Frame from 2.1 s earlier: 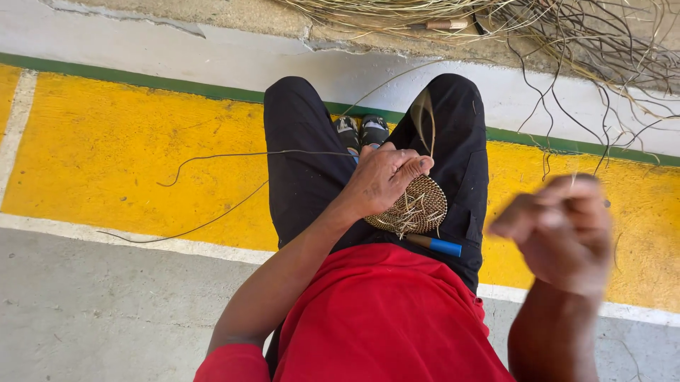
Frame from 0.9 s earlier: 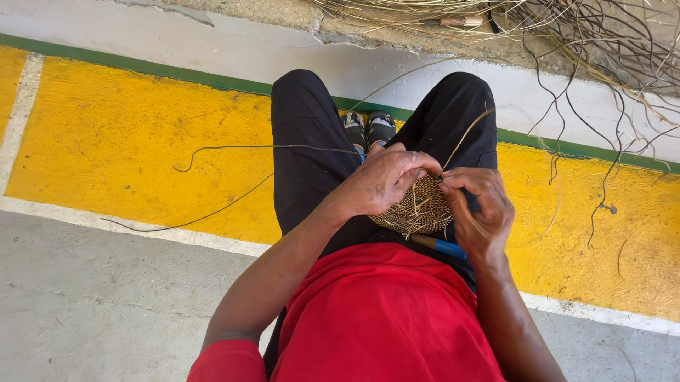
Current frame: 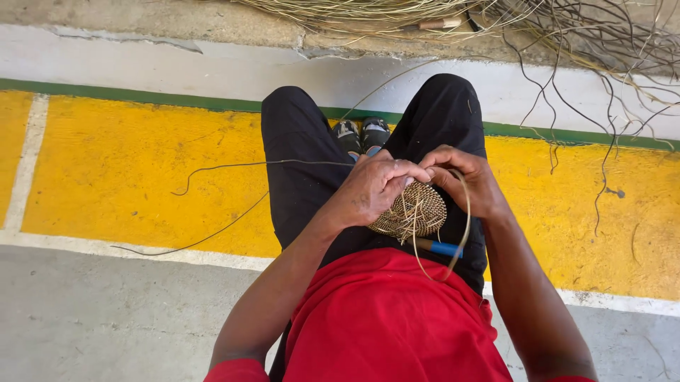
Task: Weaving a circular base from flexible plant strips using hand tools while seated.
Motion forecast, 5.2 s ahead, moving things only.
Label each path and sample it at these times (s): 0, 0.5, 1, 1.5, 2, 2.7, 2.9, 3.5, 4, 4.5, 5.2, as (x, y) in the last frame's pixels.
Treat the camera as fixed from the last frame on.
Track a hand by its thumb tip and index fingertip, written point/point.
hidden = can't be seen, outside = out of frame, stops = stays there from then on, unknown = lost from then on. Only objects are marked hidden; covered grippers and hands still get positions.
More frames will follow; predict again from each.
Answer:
long pale plant strip: (465, 228) (440, 158) (433, 107) (423, 138) (483, 184) (459, 141) (447, 103) (433, 96) (428, 93) (460, 109) (499, 135)
left hand: (411, 179)/(425, 176) (406, 169)/(419, 167) (413, 175)/(417, 175) (417, 181)/(427, 180) (417, 181)/(427, 178) (407, 169)/(414, 169) (406, 165)/(414, 167) (414, 172)/(417, 166) (412, 169)/(412, 167) (407, 168)/(416, 165) (406, 176)/(418, 172)
right hand: (431, 169)/(425, 159) (445, 148)/(454, 140) (423, 150)/(447, 168) (433, 129)/(438, 143) (447, 141)/(438, 144) outside/(630, 29) (615, 89)/(591, 95) (432, 180)/(432, 184) (456, 208)/(447, 205) (422, 182)/(430, 178) (416, 189)/(417, 182)

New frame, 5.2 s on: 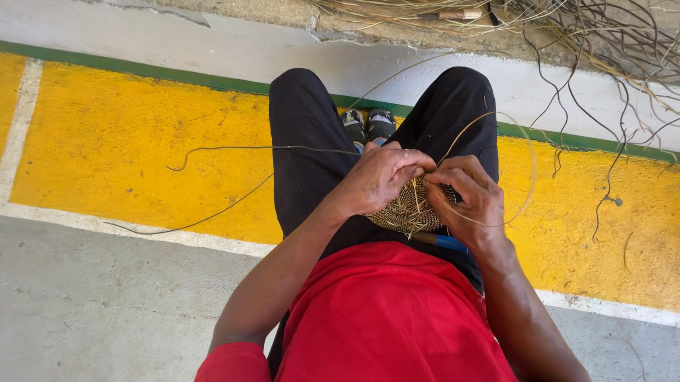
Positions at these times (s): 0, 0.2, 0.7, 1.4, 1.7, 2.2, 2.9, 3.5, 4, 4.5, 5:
round woven base: (410, 199) (412, 200) (421, 213) (421, 199) (420, 203) (425, 206) (423, 205) (419, 211) (415, 199) (409, 198) (412, 191)
long pale plant strip: (524, 135) (514, 119) (441, 307) (465, 132) (438, 101) (455, 213) (447, 97) (451, 109) (426, 120) (479, 99) (501, 70)
left hand: (421, 170)/(433, 166) (421, 172)/(433, 168) (415, 201)/(437, 196) (425, 171)/(434, 168) (426, 178)/(434, 176) (429, 182)/(442, 179) (428, 179)/(441, 176) (423, 177)/(432, 167) (423, 166)/(425, 164) (416, 158)/(418, 157) (408, 156)/(414, 153)
right hand: (430, 184)/(432, 177) (429, 185)/(434, 177) (433, 196)/(424, 189) (441, 146)/(453, 154) (450, 134)/(477, 160) (447, 154)/(443, 163) (450, 115)/(458, 138) (478, 15)/(476, 45) (515, 139)/(509, 143) (433, 195)/(439, 181) (534, 159)/(564, 140)

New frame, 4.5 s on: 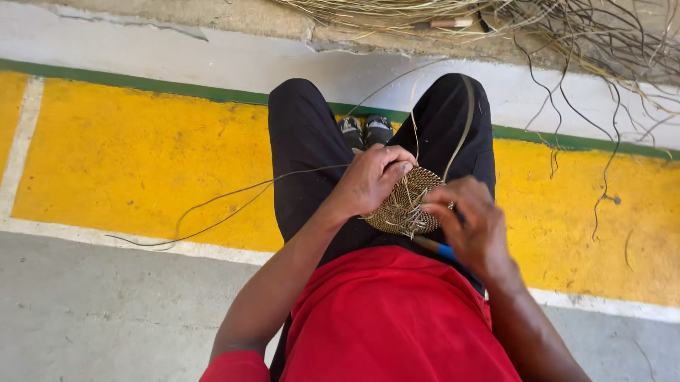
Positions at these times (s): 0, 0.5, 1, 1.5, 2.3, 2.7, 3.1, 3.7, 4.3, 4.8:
round woven base: (404, 199) (406, 192) (403, 192) (412, 203) (393, 227) (400, 222) (401, 214) (416, 212) (413, 206) (409, 200)
long pale plant strip: (469, 101) (488, 72) (450, 99) (474, 158) (477, 210) (476, 167) (476, 156) (473, 215) (486, 154) (527, 176)
left hand: (409, 160)/(412, 159) (401, 158)/(407, 155) (396, 158)/(404, 154) (411, 182)/(416, 169) (381, 242)/(379, 234) (396, 227)/(381, 211) (404, 208)/(385, 199) (421, 194)/(422, 193) (411, 178)/(430, 175) (412, 171)/(427, 169)
right hand: (427, 195)/(432, 182) (523, 157)/(552, 138) (648, 178)/(641, 188) (428, 197)/(429, 181) (424, 254)/(417, 244) (426, 238)/(422, 228) (427, 220)/(430, 213) (435, 174)/(434, 174) (481, 185)/(484, 141) (607, 217)/(588, 202)

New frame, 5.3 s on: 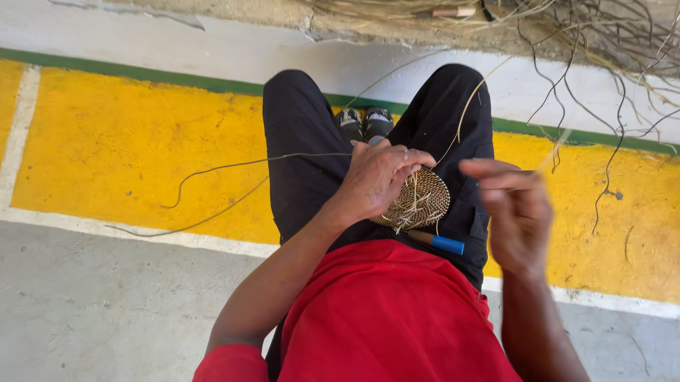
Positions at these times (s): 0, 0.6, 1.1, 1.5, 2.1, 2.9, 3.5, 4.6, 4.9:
long pale plant strip: (483, 80) (501, 103) (471, 254) (440, 238) (453, 113) (435, 130) hidden (496, 118) (498, 110)
left hand: (410, 169)/(430, 164) (408, 174)/(431, 163) (405, 184)/(433, 176) (409, 184)/(433, 180) (413, 184)/(437, 182) (419, 179)/(435, 183) (421, 165)/(428, 165) (416, 162)/(425, 155) (417, 162)/(427, 152)
right hand: (494, 188)/(496, 181) (435, 181)/(441, 179) (444, 168)/(437, 162) (451, 131)/(446, 128) (486, 43)/(470, 47) (460, 19)/(457, 35) unknown

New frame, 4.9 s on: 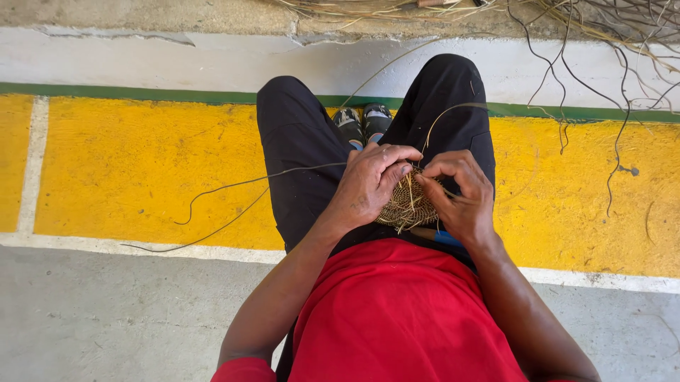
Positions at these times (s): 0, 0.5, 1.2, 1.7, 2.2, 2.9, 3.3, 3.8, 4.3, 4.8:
round woven base: (406, 196) (407, 196) (410, 196) (413, 195) (411, 195) (407, 177) (410, 177) (414, 182) (414, 184) (412, 188)
blue-handled awl: (436, 235) (436, 235) (442, 250) (533, 169) (470, 148) (478, 36) outside (484, 148) (467, 132) (477, 139)
wooden-handled knife: (431, 2) (431, 2) (431, 2) (431, 2) (431, 2) (428, 0) (434, 46) (447, 140) (432, 133) (436, 130)
long pale plant strip: (486, 106) (481, 104) (516, 121) (497, 172) (488, 184) (479, 144) (487, 137) (496, 164) (475, 165) hidden
left hand: (409, 165)/(418, 154) (411, 165)/(420, 154) (408, 161)/(412, 155) (413, 164)/(417, 158) (412, 160)/(411, 158) (404, 148)/(409, 144) (406, 146)/(411, 144) (416, 143)/(414, 145) (410, 149)/(413, 149) (417, 151)/(411, 156)
right hand: (418, 177)/(427, 173) (422, 183)/(432, 178) (438, 257)/(439, 236) (500, 170)/(509, 160) (454, 151)/(457, 139) (437, 16)/(429, 2) outside (459, 169)/(439, 134) (438, 150)/(418, 126) (448, 154)/(426, 123)

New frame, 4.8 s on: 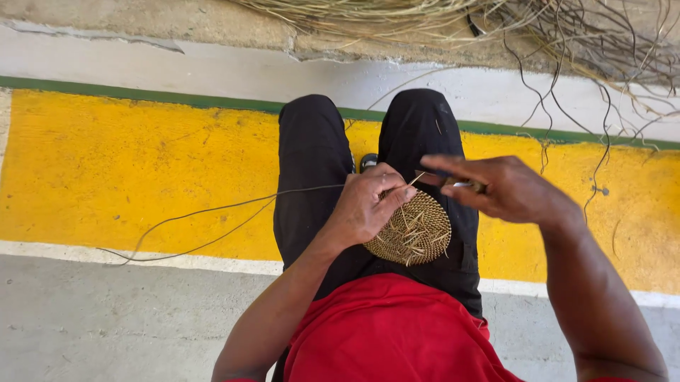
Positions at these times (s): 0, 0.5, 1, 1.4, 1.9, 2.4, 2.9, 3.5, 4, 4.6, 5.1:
round woven base: (407, 226) (400, 211) (397, 210) (395, 208) (396, 208) (392, 210) (401, 215) (403, 216) (405, 214) (414, 211) (415, 211)
blue-handled awl: (476, 187) (503, 222) (531, 259) (555, 291) (534, 265) (418, 188) (462, 204) (449, 223) (447, 234) hidden hidden
wooden-handled knife: (438, 180) (407, 277) (426, 256) stops
long pale plant strip: hidden hidden hidden (468, 250) (426, 201) (381, 148) (395, 123) (458, 125) (469, 130) (478, 153) (483, 160)
left hand: (414, 190)/(407, 192) (398, 171)/(396, 180) (393, 171)/(392, 179) (391, 161)/(388, 174) (375, 157)/(382, 168) (379, 173)/(391, 180) (386, 183)/(388, 180) (402, 192)/(403, 190) (406, 194)/(408, 185) (403, 208)/(419, 192) (407, 208)/(420, 193)
right hand: (445, 195)/(424, 162) (420, 287)/(413, 263) (378, 254)/(378, 239) (512, 287)/(502, 273) (559, 236)/(549, 232) (393, 183)/(388, 174) (450, 212)/(445, 175) (428, 225)/(434, 206) (427, 226)/(424, 207) (432, 224)/(429, 207) (430, 223)/(425, 203)

